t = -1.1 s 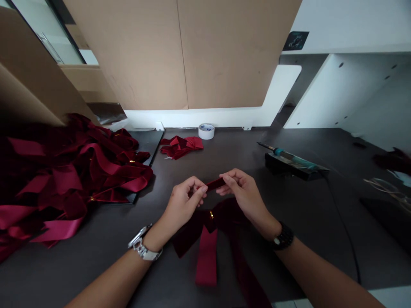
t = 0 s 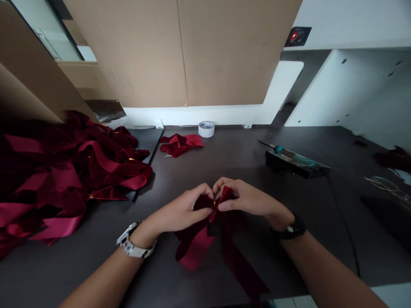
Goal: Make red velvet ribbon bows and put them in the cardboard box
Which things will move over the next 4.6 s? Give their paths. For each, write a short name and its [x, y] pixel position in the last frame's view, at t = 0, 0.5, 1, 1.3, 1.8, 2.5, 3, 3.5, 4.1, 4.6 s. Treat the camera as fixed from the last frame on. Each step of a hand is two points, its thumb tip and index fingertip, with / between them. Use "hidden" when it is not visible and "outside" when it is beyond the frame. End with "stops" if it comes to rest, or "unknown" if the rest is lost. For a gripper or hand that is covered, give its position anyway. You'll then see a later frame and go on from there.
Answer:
red velvet ribbon bow: [213, 210] [211, 211] [212, 206] [211, 206] [213, 202] [215, 199] [202, 197] [207, 198] [214, 196] [213, 196]
short red velvet strip: [222, 198] [219, 199] [218, 189] [216, 188] [215, 187] [217, 194] [203, 195] [207, 194] [214, 192] [213, 191]
left hand: [210, 210]/[212, 205] [214, 207]/[214, 205] [214, 209]/[210, 199] [215, 210]/[209, 199] [209, 206]/[210, 193] [208, 200]/[208, 201] [207, 188]/[199, 198] [212, 194]/[211, 201] [214, 195]/[215, 200] [214, 193]/[211, 193]
right hand: [217, 209]/[219, 203] [212, 210]/[216, 206] [212, 193]/[215, 196] [212, 190]/[217, 196] [209, 188]/[217, 194] [227, 181]/[221, 179] [207, 205]/[204, 201] [212, 202]/[211, 207] [211, 199]/[216, 190] [212, 192]/[223, 193]

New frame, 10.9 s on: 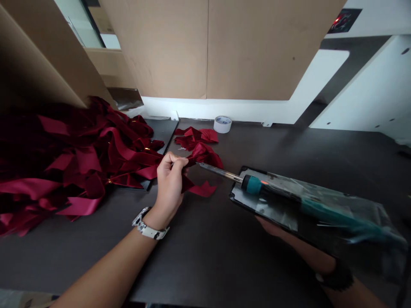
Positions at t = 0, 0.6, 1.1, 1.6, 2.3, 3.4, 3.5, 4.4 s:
red velvet ribbon bow: [194, 161] [195, 161] [195, 160] [261, 216] [266, 219] [221, 198] [218, 204] [187, 161]
teal soldering iron on black base: hidden hidden [322, 199] [357, 173] [358, 171] [345, 170] [343, 170] [340, 169]
left hand: [187, 161]/[179, 168] [188, 161]/[183, 168] [186, 160]/[181, 167] [246, 232]/[249, 238] [252, 235]/[257, 237] [216, 202]/[214, 180] [213, 216]/[213, 188] [185, 172]/[178, 159]

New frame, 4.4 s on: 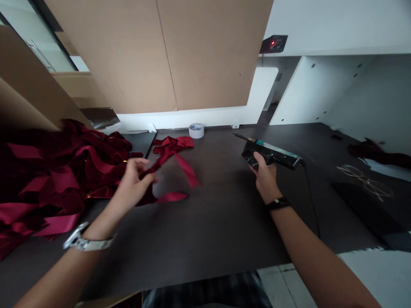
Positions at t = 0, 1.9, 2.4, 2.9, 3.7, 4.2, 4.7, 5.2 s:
teal soldering iron on black base: [270, 154] [277, 159] stops
red velvet ribbon bow: [126, 168] [126, 168] [130, 172] [80, 167] [159, 209] [192, 214] [196, 197] [196, 197]
right hand: [255, 151]/[259, 151] [257, 156]/[278, 157] unknown

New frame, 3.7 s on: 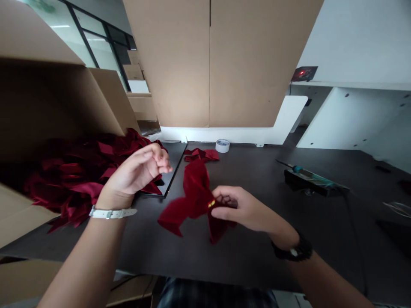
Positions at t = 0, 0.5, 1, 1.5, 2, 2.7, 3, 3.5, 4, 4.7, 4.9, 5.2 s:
red velvet ribbon bow: [204, 204] [222, 218] [226, 203] stops
short red velvet strip: hidden hidden hidden hidden [196, 151] [232, 180] [233, 180] [223, 178] [228, 190] [227, 188] [231, 184] [230, 186]
left hand: [157, 153]/[156, 163] [185, 164]/[183, 165] [195, 155]/[195, 152] [197, 150]/[195, 150] [195, 151]/[194, 151] [231, 176]/[225, 179] [228, 184]/[223, 187] [226, 182]/[222, 186] [229, 187]/[228, 189] [231, 193]/[230, 192] [229, 189]/[230, 191] [229, 188]/[229, 195]
right hand: [210, 216]/[210, 211] [226, 217]/[221, 217] [230, 190]/[226, 190] [234, 185]/[230, 187] [233, 186]/[229, 188] [230, 185]/[231, 186] [232, 184]/[238, 188] [233, 184]/[231, 182] [231, 184]/[236, 189] [233, 181]/[240, 189] stops

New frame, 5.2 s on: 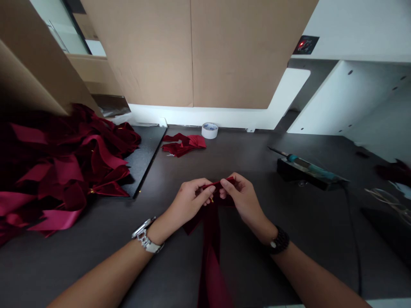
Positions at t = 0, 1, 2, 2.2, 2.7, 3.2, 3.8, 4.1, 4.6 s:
red velvet ribbon bow: [211, 208] [211, 208] [212, 202] [212, 204] [212, 203] [213, 203] [214, 203] [219, 206] [218, 204]
short red velvet strip: [217, 185] [222, 182] [220, 193] [220, 196] [217, 191] [219, 187] [220, 185] [219, 186] [217, 198]
left hand: [215, 188]/[215, 195] [213, 187]/[211, 200] [209, 199]/[207, 195] [210, 200]/[208, 195] [214, 209]/[208, 195] [215, 208]/[210, 196] [212, 205]/[212, 194] [213, 203]/[217, 197] [211, 200]/[213, 199]
right hand: [220, 180]/[225, 187] [214, 186]/[217, 189] [214, 202]/[213, 197] [214, 204]/[215, 199] [212, 201]/[216, 201] [214, 191]/[219, 197] [215, 187]/[219, 193] [213, 189]/[216, 192] [226, 182]/[224, 179]

